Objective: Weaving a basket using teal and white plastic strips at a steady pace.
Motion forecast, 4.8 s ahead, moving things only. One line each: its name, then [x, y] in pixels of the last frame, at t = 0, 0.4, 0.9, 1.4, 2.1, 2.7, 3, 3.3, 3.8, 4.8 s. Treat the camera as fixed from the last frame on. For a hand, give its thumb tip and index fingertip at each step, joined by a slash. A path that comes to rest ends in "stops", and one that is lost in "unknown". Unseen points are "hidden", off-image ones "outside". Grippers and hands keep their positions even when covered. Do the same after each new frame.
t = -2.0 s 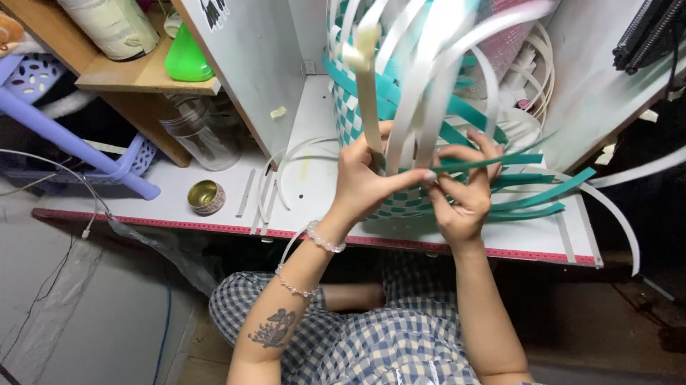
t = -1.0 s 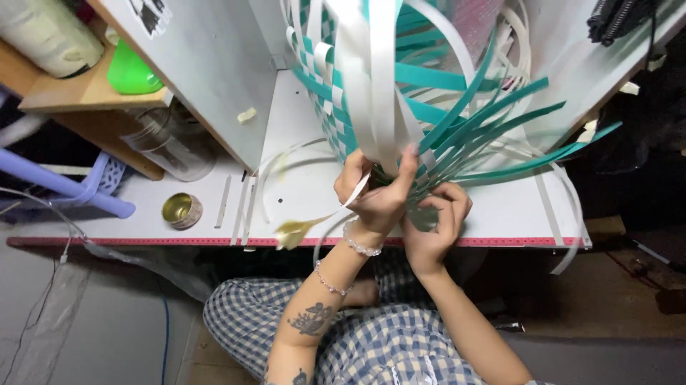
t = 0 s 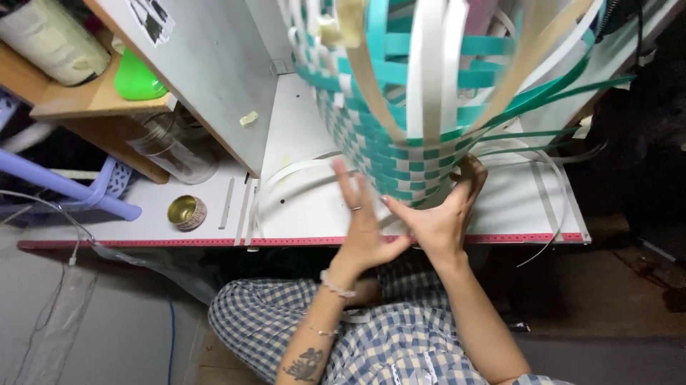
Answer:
teal and white woven basket: [402, 112] [400, 102] [407, 101] [416, 112] [405, 105] [407, 112] [417, 109] [424, 113] [422, 113] [419, 129]
left hand: [411, 230]/[359, 172] [409, 206]/[367, 168] [414, 197]/[363, 133] [420, 168]/[398, 149] [395, 146]/[405, 125] [393, 157]/[432, 123] [402, 144]/[412, 157] [416, 134]/[434, 128] [422, 158]/[421, 154] [395, 186]/[373, 201]
right hand: [385, 198]/[459, 153] [385, 204]/[451, 178] [393, 202]/[451, 186] [450, 180]/[476, 166] [402, 173]/[437, 138] [405, 171]/[435, 144] [420, 175]/[439, 156] [416, 175]/[436, 153] [429, 171]/[464, 145] [421, 176]/[439, 165]

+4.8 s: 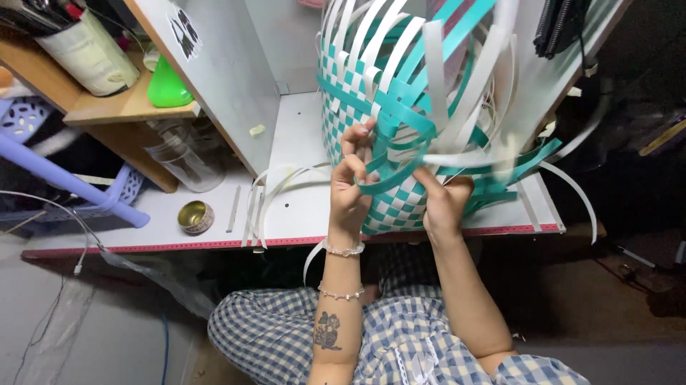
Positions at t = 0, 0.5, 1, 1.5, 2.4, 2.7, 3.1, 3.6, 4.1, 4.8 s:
teal and white woven basket: [402, 128] [405, 129] [411, 132] [396, 130] [394, 128] [395, 128] [392, 129] [385, 127] stops
left hand: [384, 173]/[367, 188] [375, 184]/[374, 183] [419, 170]/[405, 145] [397, 152]/[375, 170] [394, 167]/[386, 163] [381, 175]/[376, 174] [403, 176]/[385, 163] [404, 181]/[386, 165] [398, 176]/[379, 156] [405, 176]/[386, 162]
right hand: [406, 171]/[421, 161] [409, 159]/[426, 151] [411, 178]/[417, 167] [401, 181]/[408, 178] [405, 176]/[413, 170] [407, 172]/[416, 183] [398, 179]/[418, 173] [397, 188]/[414, 175] [400, 187]/[410, 180] [397, 179]/[408, 175]

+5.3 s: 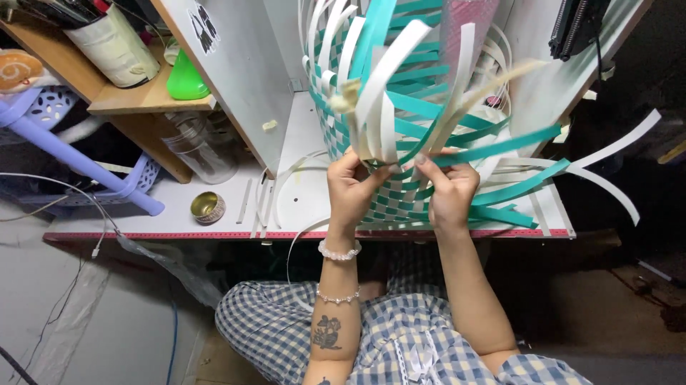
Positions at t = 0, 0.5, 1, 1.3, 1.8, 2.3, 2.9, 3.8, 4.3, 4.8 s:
teal and white woven basket: [394, 123] [392, 122] [385, 119] [385, 118] [385, 120] [380, 124] [391, 127] stops
left hand: [395, 169]/[389, 157] [405, 176]/[387, 162] [392, 159]/[376, 152] [398, 164]/[383, 152] [392, 146]/[382, 142] [355, 160]/[353, 140] [365, 158]/[379, 139] [367, 152]/[363, 147] [380, 150]/[377, 147] [376, 171]/[375, 129]
right hand: [417, 160]/[427, 157] [408, 178]/[417, 177] [411, 177]/[415, 167] [412, 164]/[422, 164] [427, 168]/[423, 178] [428, 159]/[427, 168] [442, 167]/[442, 173] [443, 155]/[439, 161] [446, 154]/[440, 160] [438, 166]/[430, 180]

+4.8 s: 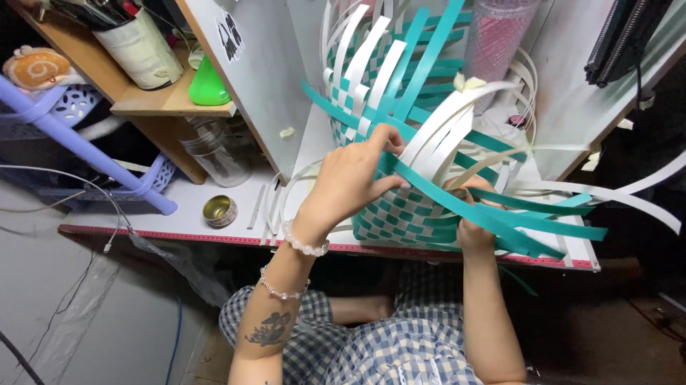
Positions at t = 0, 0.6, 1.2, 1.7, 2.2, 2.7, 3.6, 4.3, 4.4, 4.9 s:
left hand: [396, 185]/[398, 144] [391, 141]/[377, 153] [409, 167]/[405, 140] [402, 174]/[390, 163] [403, 175]/[405, 169] [424, 169]/[413, 154] [416, 166]/[406, 172] [425, 177]/[410, 170] [424, 186]/[407, 175] [415, 190]/[412, 182]
right hand: [460, 184]/[449, 197] [455, 178]/[450, 184] [455, 180]/[450, 184] [454, 177]/[450, 179] [463, 170]/[456, 181] [460, 176]/[456, 179] [413, 187]/[432, 176] [420, 189]/[429, 190] [424, 193]/[430, 194] [441, 185]/[444, 182]

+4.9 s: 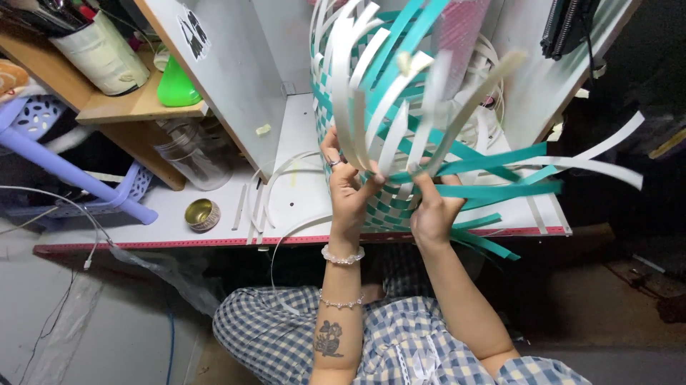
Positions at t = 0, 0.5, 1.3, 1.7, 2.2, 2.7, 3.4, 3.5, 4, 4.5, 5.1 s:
teal and white woven basket: [394, 128] [391, 127] [382, 125] [377, 128] [379, 131] [368, 130] [381, 133] [382, 133] [385, 128] [382, 129] [375, 129]
left hand: [389, 174]/[386, 166] [422, 179]/[382, 172] [402, 173]/[391, 153] [398, 163]/[380, 140] [399, 181]/[385, 167] [390, 152]/[370, 151] [410, 176]/[395, 152] [409, 169]/[393, 152] [399, 135]/[385, 122] [363, 130]/[348, 98] [358, 159]/[365, 139]
right hand: [415, 167]/[418, 165] [416, 184]/[412, 178] [417, 158]/[422, 163] [406, 175]/[405, 172] [409, 178]/[411, 188] [409, 205]/[403, 194] [408, 177]/[415, 162] [411, 182]/[419, 163] [430, 166]/[427, 176] [432, 158]/[428, 148] [442, 157]/[435, 137]

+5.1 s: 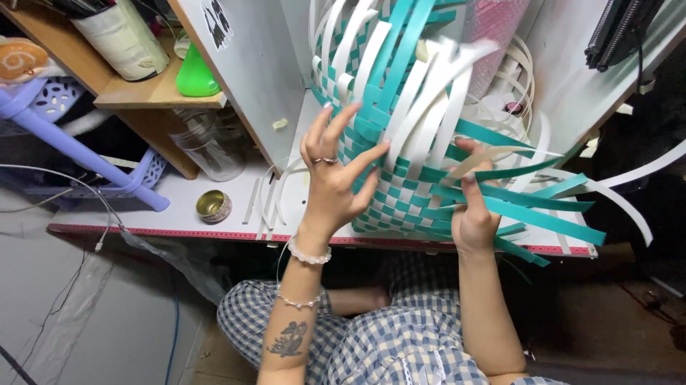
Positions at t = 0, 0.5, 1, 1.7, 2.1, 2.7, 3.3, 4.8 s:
teal and white woven basket: [402, 134] [409, 137] [398, 140] [406, 145] [415, 149] stops
left hand: [381, 163]/[391, 143] [389, 174]/[360, 159] [388, 200]/[373, 178] [422, 191]/[393, 192] [427, 141]/[415, 143] [423, 140]/[400, 149] [428, 154]/[412, 162] [412, 142]/[410, 141]
right hand: [471, 167]/[465, 146] [450, 169]/[458, 167] [452, 168]/[462, 163] [474, 169]/[492, 158] [531, 289]/[535, 221] [421, 205]/[415, 193] [423, 156]/[435, 128] [458, 170]/[457, 171]

